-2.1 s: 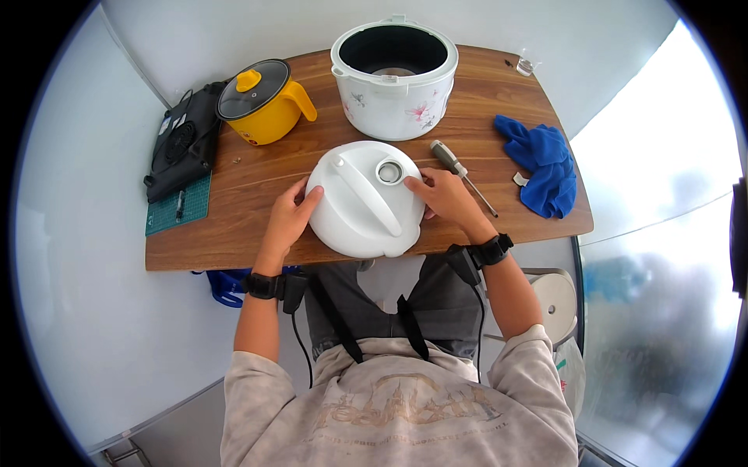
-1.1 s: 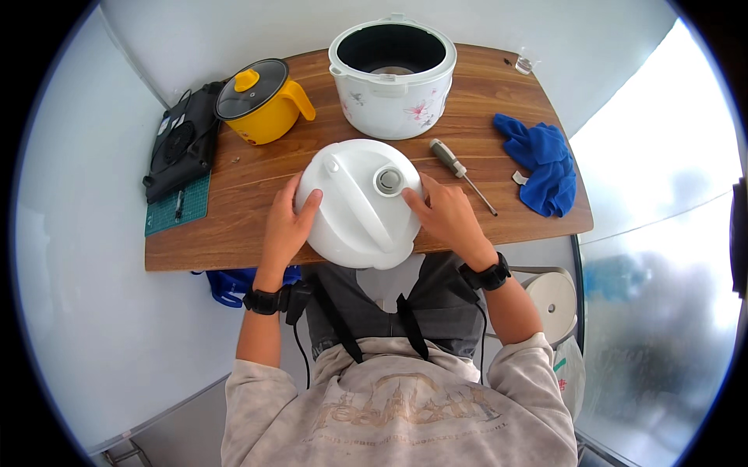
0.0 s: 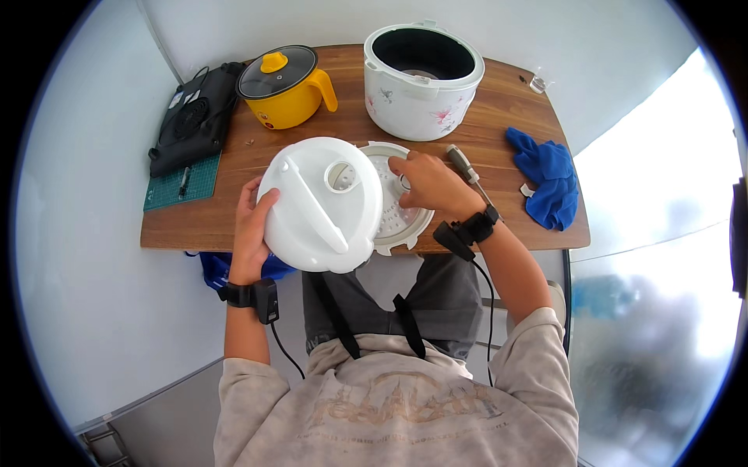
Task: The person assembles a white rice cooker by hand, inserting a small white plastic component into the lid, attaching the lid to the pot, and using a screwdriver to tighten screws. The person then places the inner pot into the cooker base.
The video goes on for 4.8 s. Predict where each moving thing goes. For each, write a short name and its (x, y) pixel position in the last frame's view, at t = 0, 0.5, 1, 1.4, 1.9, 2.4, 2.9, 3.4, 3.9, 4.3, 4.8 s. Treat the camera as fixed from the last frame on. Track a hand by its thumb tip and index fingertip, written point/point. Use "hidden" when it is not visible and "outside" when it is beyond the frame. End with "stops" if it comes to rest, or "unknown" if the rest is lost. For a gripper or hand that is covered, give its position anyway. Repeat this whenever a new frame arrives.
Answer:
white outer cooker lid with handle: (320, 204) (351, 199) (338, 197) (322, 197) (331, 198) stops
small white plastic steam valve: (404, 182) (426, 171) (438, 176) (433, 181) (420, 196) (394, 232) (391, 238) (391, 259) (397, 269) (407, 241) (371, 170)
translucent silicone sealing ring: hidden hidden hidden hidden hidden (378, 233) (376, 240) (380, 264) (386, 276) (380, 261) (267, 239)
left hand: (277, 190)/(266, 177) (313, 179)/(300, 170) (301, 177)/(289, 169) (285, 179)/(274, 174) (307, 183)/(306, 172) (384, 245)/(389, 214) (386, 253)/(382, 223) (389, 277)/(376, 245) (390, 297)/(373, 262) (388, 275)/(369, 255) (266, 218)/(269, 225)
right hand: (407, 201)/(398, 175) (421, 181)/(429, 159) (429, 185)/(439, 166) (425, 190)/(434, 172) (407, 211)/(420, 188) (396, 250)/(397, 216) (398, 252)/(393, 221) (402, 272)/(389, 237) (405, 281)/(394, 251) (412, 256)/(406, 224) (372, 183)/(367, 156)

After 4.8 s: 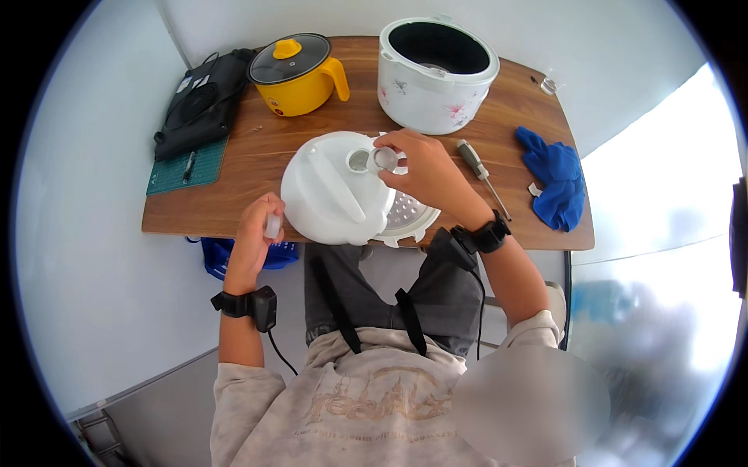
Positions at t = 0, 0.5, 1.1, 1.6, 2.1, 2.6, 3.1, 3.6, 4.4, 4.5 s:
white outer cooker lid with handle: (337, 188) (337, 188) (337, 188) (338, 191) (341, 190) (370, 166) (352, 167) (331, 160) (348, 167) (347, 167)
small white plastic steam valve: (383, 160) (364, 156) (362, 158) (364, 161) (362, 163) (382, 196) (358, 205) (342, 186) (360, 198) (360, 201)
translucent silicone sealing ring: (272, 225) (276, 245) (279, 243) (276, 238) (272, 243) (269, 239) (316, 259) (316, 242) (336, 254) (343, 255)
left hand: (272, 204)/(275, 212) (279, 219)/(283, 221) (284, 214)/(288, 215) (277, 212)/(276, 204) (275, 210)/(278, 207) (267, 203)/(272, 194) (310, 212)/(336, 213) (320, 207)/(319, 209) (335, 218)/(348, 208) (336, 220)/(346, 206)
right hand: (382, 173)/(379, 146) (351, 162)/(371, 147) (353, 148)/(382, 154) (367, 152)/(390, 141) (364, 157)/(372, 148) (386, 210)/(426, 166) (368, 234)/(362, 232) (379, 247)/(366, 227) (361, 270)/(353, 269) (372, 263)/(370, 261)

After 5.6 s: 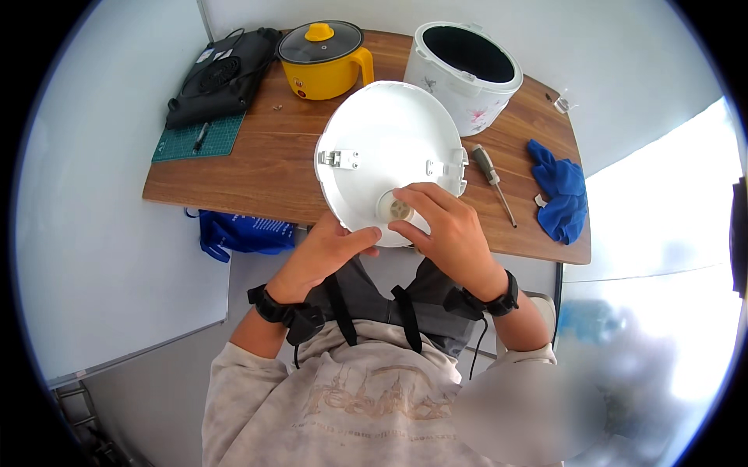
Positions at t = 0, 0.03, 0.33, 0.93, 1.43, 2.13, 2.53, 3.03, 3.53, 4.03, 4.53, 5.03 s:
white outer cooker lid with handle: (389, 162) (389, 163) (388, 159) (407, 155) (405, 161) (414, 168) (414, 169) (422, 177) (423, 174) (424, 181) (420, 179) (418, 180)
translucent silicone sealing ring: (399, 209) (398, 209) (395, 209) (395, 205) (387, 207) (393, 215) (390, 220) (390, 223) (391, 222) (396, 224) (394, 219) (396, 209)
left hand: (378, 230)/(380, 201) (378, 231)/(380, 201) (373, 227)/(374, 194) (377, 214)/(380, 190) (370, 209)/(375, 195) (379, 221)/(378, 195) (377, 228)/(375, 200) (376, 227)/(375, 205) (380, 227)/(380, 203) (376, 226)/(379, 207) (377, 217)/(374, 190) (378, 204)/(379, 187)
right hand: (396, 226)/(401, 197) (396, 226)/(400, 196) (394, 228)/(399, 194) (387, 218)/(397, 185) (404, 202)/(402, 184) (407, 206)/(405, 194) (405, 212)/(401, 203) (400, 215)/(415, 217) (402, 219)/(397, 212) (402, 212)/(405, 205) (411, 213)/(399, 201) (414, 212)/(395, 192)

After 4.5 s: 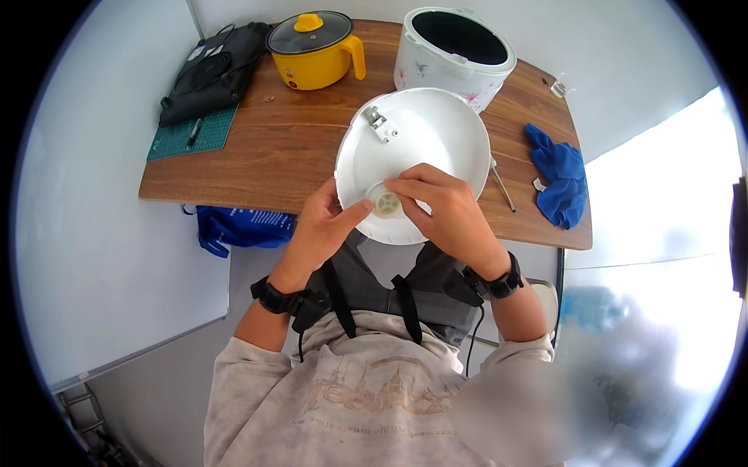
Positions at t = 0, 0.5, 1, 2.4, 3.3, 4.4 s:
small white plastic steam valve: (386, 202) (388, 193) (385, 188) stops
translucent silicone sealing ring: (387, 204) (389, 194) (385, 189) stops
left hand: (370, 203)/(366, 177) (371, 190)/(372, 174) (370, 184)/(371, 174) (376, 181)/(377, 174) (381, 193)/(381, 173) (375, 187)/(377, 173)

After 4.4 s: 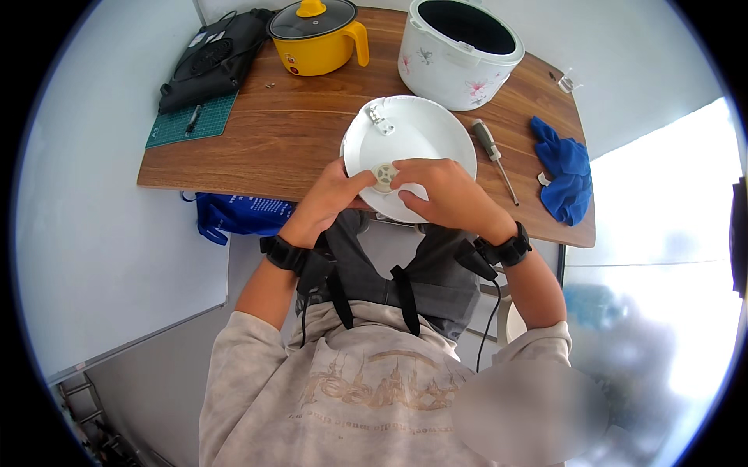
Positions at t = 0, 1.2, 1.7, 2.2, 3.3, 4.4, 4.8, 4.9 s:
white outer cooker lid with handle: (409, 158) (412, 155) (409, 155) (415, 151) (421, 144) (352, 143) (311, 123) (324, 125)
small white plastic steam valve: (386, 176) (386, 180) (386, 180) (389, 183) (386, 184) (319, 178) (281, 170) (290, 170)
translucent silicone sealing ring: (385, 177) (387, 182) (387, 181) (390, 185) (390, 187) (319, 181) (282, 172) (291, 173)
left hand: (376, 175)/(378, 161) (379, 186)/(375, 156) (379, 188)/(373, 153) (379, 194)/(374, 151) (373, 200)/(365, 148) (306, 175)/(300, 142) (277, 174)/(252, 138) (286, 176)/(262, 136)
right hand: (405, 192)/(397, 186) (402, 178)/(405, 176) (404, 179)/(402, 172) (403, 179)/(412, 171) (397, 194)/(408, 174) (450, 167)/(450, 144) (481, 166)/(485, 146) (476, 169)/(481, 150)

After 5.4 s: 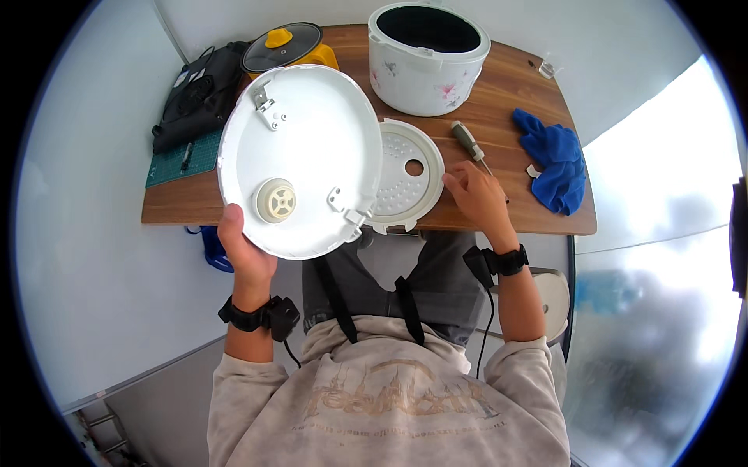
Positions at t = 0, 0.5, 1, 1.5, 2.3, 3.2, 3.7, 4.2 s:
white outer cooker lid with handle: (300, 161) (379, 159) (394, 167) (375, 170) (280, 163) (336, 178) (342, 171) (349, 171)
round dimpled inner lid plate: (396, 176) (396, 176) (396, 176) (396, 176) (387, 176) (399, 173) (378, 165) (378, 166)
small white plastic steam valve: (276, 201) (342, 193) (400, 188) (366, 160) (243, 173) (313, 190) hidden hidden
translucent silicone sealing ring: (278, 203) hidden hidden hidden (244, 172) (317, 190) hidden hidden
left hand: (230, 205)/(248, 162) (399, 229)/(395, 161) (366, 185)/(353, 145) (329, 171)/(330, 140) (270, 207)/(274, 182) (342, 222)/(346, 179) (370, 233)/(372, 200) (374, 236)/(377, 203)
right hand: (446, 178)/(456, 170) (477, 140)/(455, 133) (449, 148)/(439, 122) (442, 116)/(420, 113) (429, 174)/(431, 155) (385, 263)/(401, 196) (342, 270)/(346, 208) (335, 267)/(335, 207)

